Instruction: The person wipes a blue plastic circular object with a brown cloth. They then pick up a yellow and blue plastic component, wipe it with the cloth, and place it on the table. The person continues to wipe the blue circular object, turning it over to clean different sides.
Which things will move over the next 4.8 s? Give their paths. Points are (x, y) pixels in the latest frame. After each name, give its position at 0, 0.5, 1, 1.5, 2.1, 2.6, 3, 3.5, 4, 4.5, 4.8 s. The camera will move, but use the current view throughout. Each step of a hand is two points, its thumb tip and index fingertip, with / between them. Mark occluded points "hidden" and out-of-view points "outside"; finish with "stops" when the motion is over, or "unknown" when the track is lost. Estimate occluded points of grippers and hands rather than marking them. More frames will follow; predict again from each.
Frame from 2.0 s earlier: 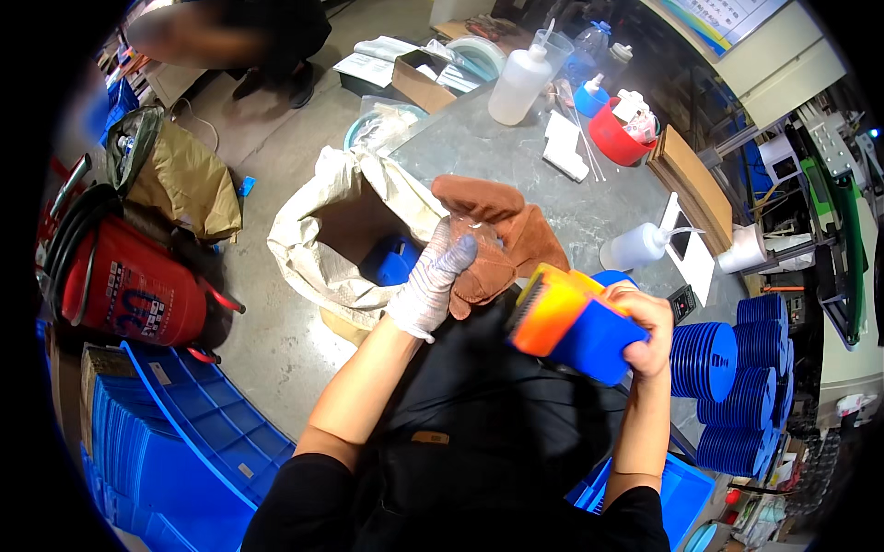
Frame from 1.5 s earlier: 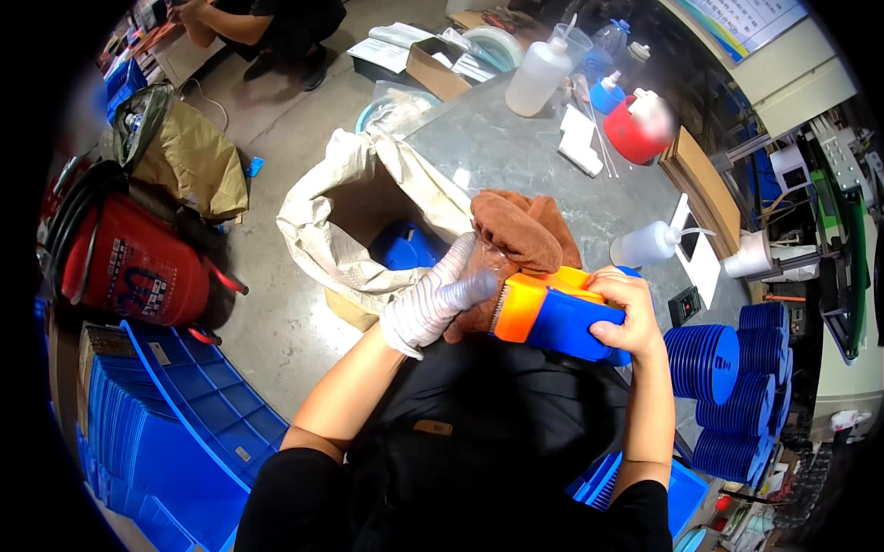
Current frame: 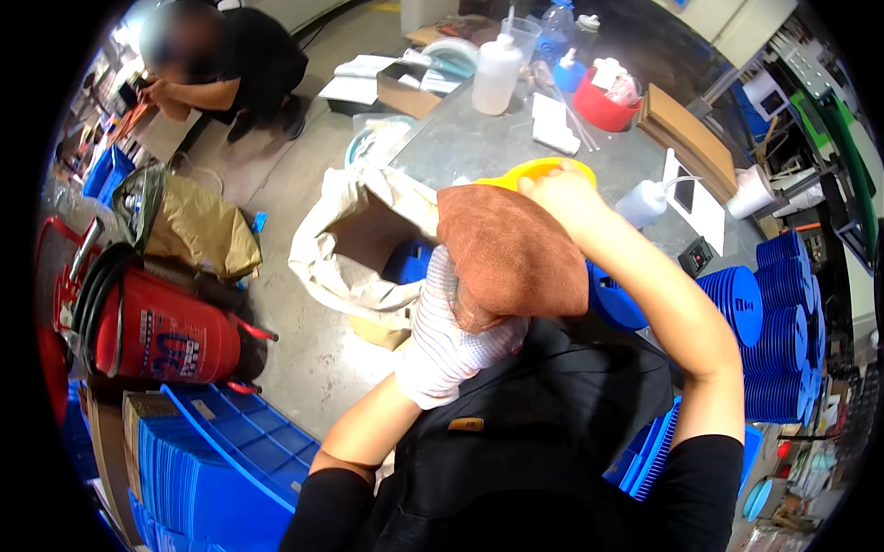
brown cloth pad with taped handle: (504, 265) (411, 264) (453, 279) (471, 287) (470, 270) (439, 277) (425, 285) (452, 301) (458, 284) (475, 279) (456, 276)
left hand: (510, 319)/(480, 240) (441, 313)/(406, 229) (470, 330)/(449, 254) (427, 299)/(471, 281) (468, 308)/(463, 261) (471, 316)/(456, 274) (458, 330)/(445, 282) (478, 341)/(474, 290) (476, 344)/(485, 296) (510, 326)/(491, 276) (485, 317)/(469, 273)
right hand: (525, 226)/(533, 192) (565, 191)/(534, 168) (526, 302)/(521, 297) (501, 314)/(485, 302) (505, 306)/(512, 288) (507, 334)/(510, 310) (537, 301)/(537, 299) (498, 308)/(496, 308) (510, 321)/(500, 308) (514, 319)/(518, 308) (550, 325)/(556, 318)

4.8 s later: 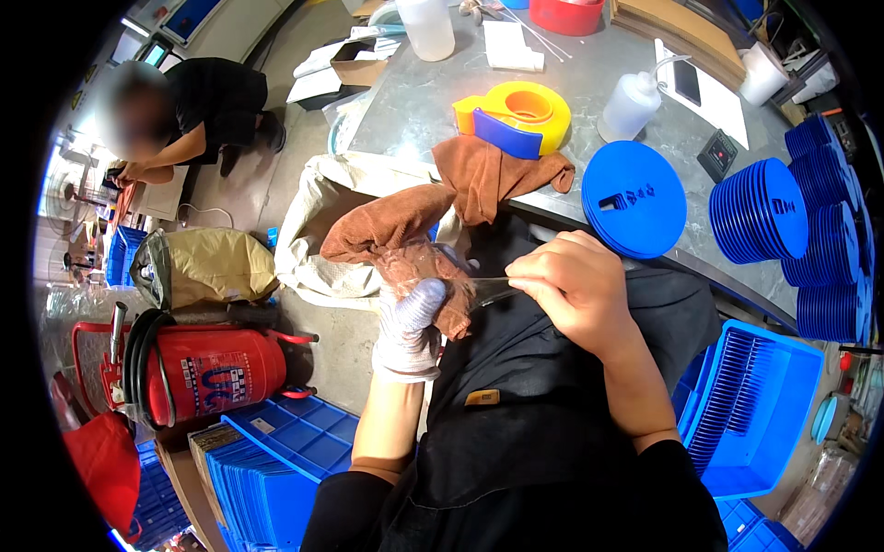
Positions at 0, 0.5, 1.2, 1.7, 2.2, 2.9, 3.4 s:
brown cloth pad with taped handle: (405, 250) (423, 267) (433, 280) (446, 269) (465, 238) (467, 237) (605, 274)
left hand: (437, 289)/(429, 238) (463, 324)/(459, 249) (445, 275)/(439, 225) (480, 275)/(468, 228) (492, 288)/(477, 223) (513, 294)/(497, 227) (556, 319)/(546, 213)
right hand: (519, 280)/(524, 270) (518, 255)/(522, 247) (477, 260)/(490, 236) (489, 332)/(500, 269) (492, 298)/(504, 229) (526, 310)/(551, 220) (621, 257)/(625, 214)

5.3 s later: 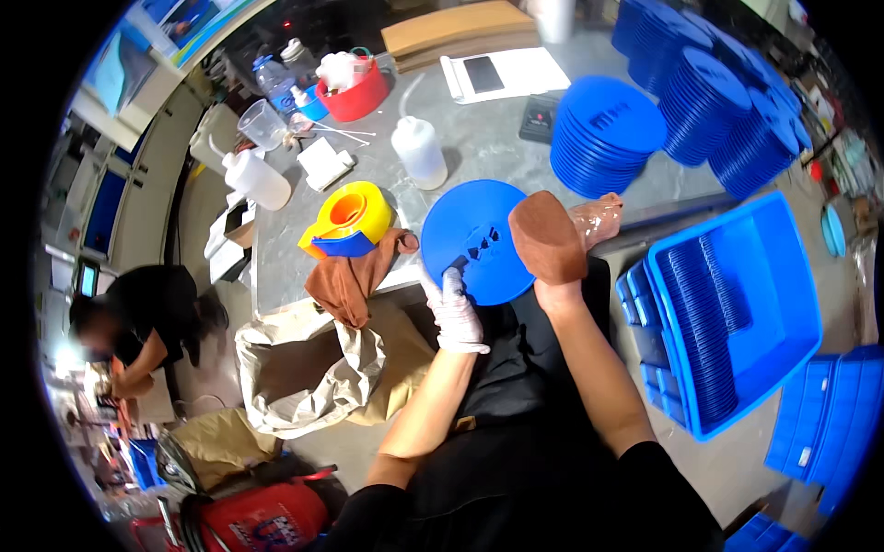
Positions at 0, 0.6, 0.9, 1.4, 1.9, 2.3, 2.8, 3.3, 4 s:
brown cloth pad with taped handle: (557, 236) (614, 291) (630, 288) (654, 292) (521, 346) (488, 314) (573, 245) (586, 275) (587, 273)
short stack of blue plastic discs: (479, 241) (551, 282) (556, 289) (544, 292) (534, 291) (536, 299) (531, 308) (526, 298) (522, 306)
left hand: (455, 268)/(432, 245) (511, 312)/(503, 263) (517, 314)/(506, 278) (514, 329)/(480, 283) (495, 328)/(480, 295) (503, 336)/(483, 303) (506, 335)/(485, 300) (500, 334)/(476, 298) (497, 336)/(474, 301)
right hand: (569, 235)/(552, 214) (625, 300)/(614, 274) (651, 288)/(619, 255) (646, 294)/(647, 264) (531, 338)/(539, 314) (499, 313)/(506, 269) (550, 262)/(570, 228) (566, 286)/(593, 260) (572, 283)/(586, 261)

